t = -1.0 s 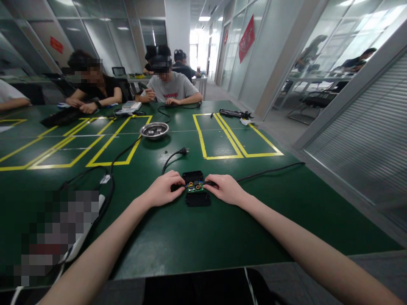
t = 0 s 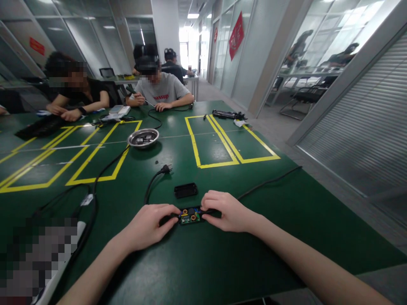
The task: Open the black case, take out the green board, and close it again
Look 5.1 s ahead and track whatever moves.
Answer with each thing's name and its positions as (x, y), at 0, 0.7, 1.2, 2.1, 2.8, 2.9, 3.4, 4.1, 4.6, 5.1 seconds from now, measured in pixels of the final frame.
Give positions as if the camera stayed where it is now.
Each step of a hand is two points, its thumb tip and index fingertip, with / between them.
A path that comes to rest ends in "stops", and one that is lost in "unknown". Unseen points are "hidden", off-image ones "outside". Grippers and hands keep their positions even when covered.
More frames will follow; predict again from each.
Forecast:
black case lid: (186, 190) (186, 190) (186, 190) (190, 196) (190, 205) (190, 211) (191, 212) (195, 208) (191, 213) (234, 155)
black case base: (191, 221) (189, 215) (189, 214) (192, 216) (192, 216) (192, 216) (191, 215) (194, 211) (192, 216) (233, 158)
left hand: (176, 218)/(182, 218) (177, 210)/(178, 215) (175, 211)/(178, 214) (179, 201)/(180, 190) (179, 198)/(179, 196) (180, 202)/(180, 201) (186, 215)/(182, 209) (193, 214)/(188, 209) (193, 211)/(184, 217) (187, 208)/(194, 196)
right hand: (204, 214)/(205, 215) (202, 212)/(201, 209) (202, 209)/(200, 206) (200, 195)/(195, 184) (200, 204)/(197, 202) (199, 210)/(199, 209) (198, 218)/(195, 207) (194, 216)/(193, 205) (197, 226)/(183, 208) (230, 160)/(229, 148)

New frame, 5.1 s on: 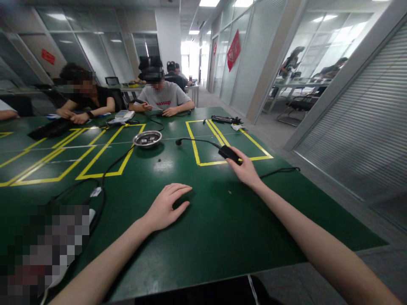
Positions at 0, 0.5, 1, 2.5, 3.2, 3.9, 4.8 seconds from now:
green circuit board with power cord: hidden hidden hidden (254, 157) (260, 157) (205, 193) (196, 198)
black case lid: (230, 153) (250, 152) (254, 155) (254, 153) (257, 153) (198, 183) (191, 185)
black case base: (230, 157) (250, 156) (253, 158) (252, 160) (251, 161) (203, 206) (197, 215)
left hand: (187, 201)/(194, 190) (188, 205)/(194, 199) (188, 206)/(194, 198) (187, 207)/(192, 205) (187, 207)/(192, 205) (190, 207)/(195, 192) (193, 211)/(194, 191)
right hand: (227, 159)/(226, 148) (246, 156)/(251, 149) (250, 158)/(256, 151) (249, 159)/(254, 155) (256, 158)/(259, 155) (206, 199)/(198, 191) (199, 200)/(197, 195)

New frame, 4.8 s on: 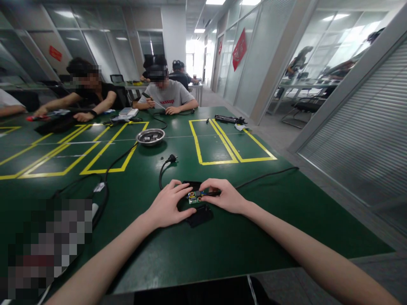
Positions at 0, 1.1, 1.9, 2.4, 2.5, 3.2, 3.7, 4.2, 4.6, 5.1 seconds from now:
green circuit board with power cord: (197, 197) (196, 196) (196, 204) (196, 205) (196, 205) (196, 201) (196, 201) (195, 205) stops
black case lid: (193, 186) (193, 186) (193, 186) (193, 186) (193, 186) (193, 186) (193, 186) (193, 186) (195, 187) (192, 200)
black case base: (200, 217) (200, 217) (196, 208) stops
left hand: (194, 210)/(195, 190) (183, 196)/(184, 198) (184, 203)/(187, 205) (183, 207)/(184, 207) (181, 208)/(185, 207) (182, 202)/(185, 205) (182, 205)/(185, 203) (183, 195)/(185, 188) (184, 195)/(187, 178) (180, 207)/(176, 183)
right hand: (200, 199)/(198, 194) (206, 193)/(203, 193) (207, 203)/(206, 204) (205, 213)/(207, 205) (205, 213)/(208, 205) (207, 200)/(207, 203) (208, 201)/(206, 203) (200, 190)/(195, 179) (202, 193)/(194, 182) (201, 204)/(197, 200)

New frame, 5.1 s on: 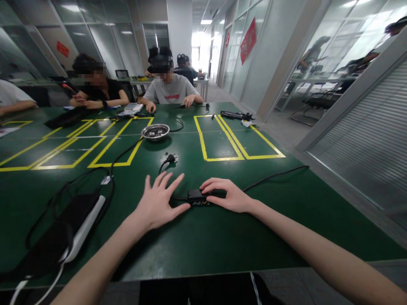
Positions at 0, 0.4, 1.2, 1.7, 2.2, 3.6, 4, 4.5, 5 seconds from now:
black case lid: (197, 195) (198, 195) (200, 195) (203, 191) (202, 190) (253, 153) (262, 150) stops
black case base: (199, 205) (199, 205) (201, 202) (203, 196) (203, 195) (252, 157) (261, 153) (265, 153) (262, 152)
left hand: (184, 202)/(181, 178) (150, 180)/(130, 168) (197, 204)/(200, 188) (198, 197)/(200, 186) (200, 195)/(197, 192) (198, 203)/(204, 196) stops
right hand: (206, 199)/(201, 196) (209, 199)/(202, 195) (207, 206)/(205, 201) (205, 199)/(199, 190) (206, 198)/(204, 190) (250, 157)/(251, 147) (258, 152)/(261, 144) (260, 153)/(264, 147) (265, 150)/(267, 145)

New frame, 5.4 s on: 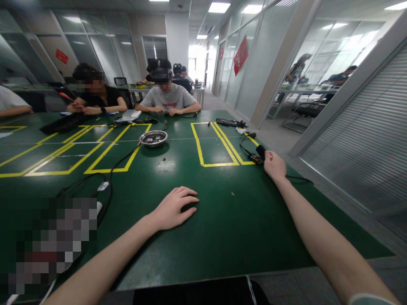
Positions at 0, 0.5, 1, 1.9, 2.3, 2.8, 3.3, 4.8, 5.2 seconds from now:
green circuit board with power cord: (256, 158) (260, 158) (244, 171) (196, 209) (196, 206) (192, 203) (191, 199) stops
black case lid: (261, 151) (260, 153) (245, 163) (192, 200) (192, 187) stops
black case base: (256, 161) (256, 161) (247, 171) (200, 225) (198, 216) stops
left hand: (195, 209)/(200, 205) (195, 209)/(200, 205) (195, 209)/(201, 205) (198, 221)/(198, 202) (193, 213)/(199, 194) (191, 210)/(187, 202) (188, 203)/(182, 202) (186, 201)/(186, 197) (186, 203)/(185, 200)
right hand: (264, 153)/(263, 152) (256, 158)/(259, 155) unknown

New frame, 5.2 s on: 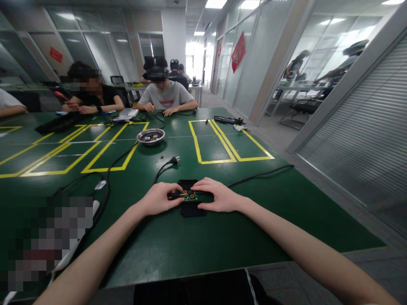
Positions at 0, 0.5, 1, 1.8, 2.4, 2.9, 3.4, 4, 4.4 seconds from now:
green circuit board with power cord: (189, 196) (189, 194) (191, 200) (191, 206) (189, 200) stops
black case base: (193, 210) (193, 210) (193, 210) (192, 210) (191, 204) stops
left hand: (183, 200)/(183, 197) (182, 197)/(181, 194) (180, 204)/(177, 202) (181, 212)/(180, 209) (179, 202)/(178, 205) (178, 198)/(180, 201) (182, 191)/(182, 173) (182, 191)/(183, 182) (182, 185)/(182, 184)
right hand: (197, 208)/(188, 191) (196, 201)/(189, 186) (204, 197)/(203, 197) (204, 206)/(203, 207) (202, 201)/(203, 203) (203, 197)/(201, 198) (198, 188)/(194, 181) (198, 189)/(193, 181) (199, 185)/(194, 183)

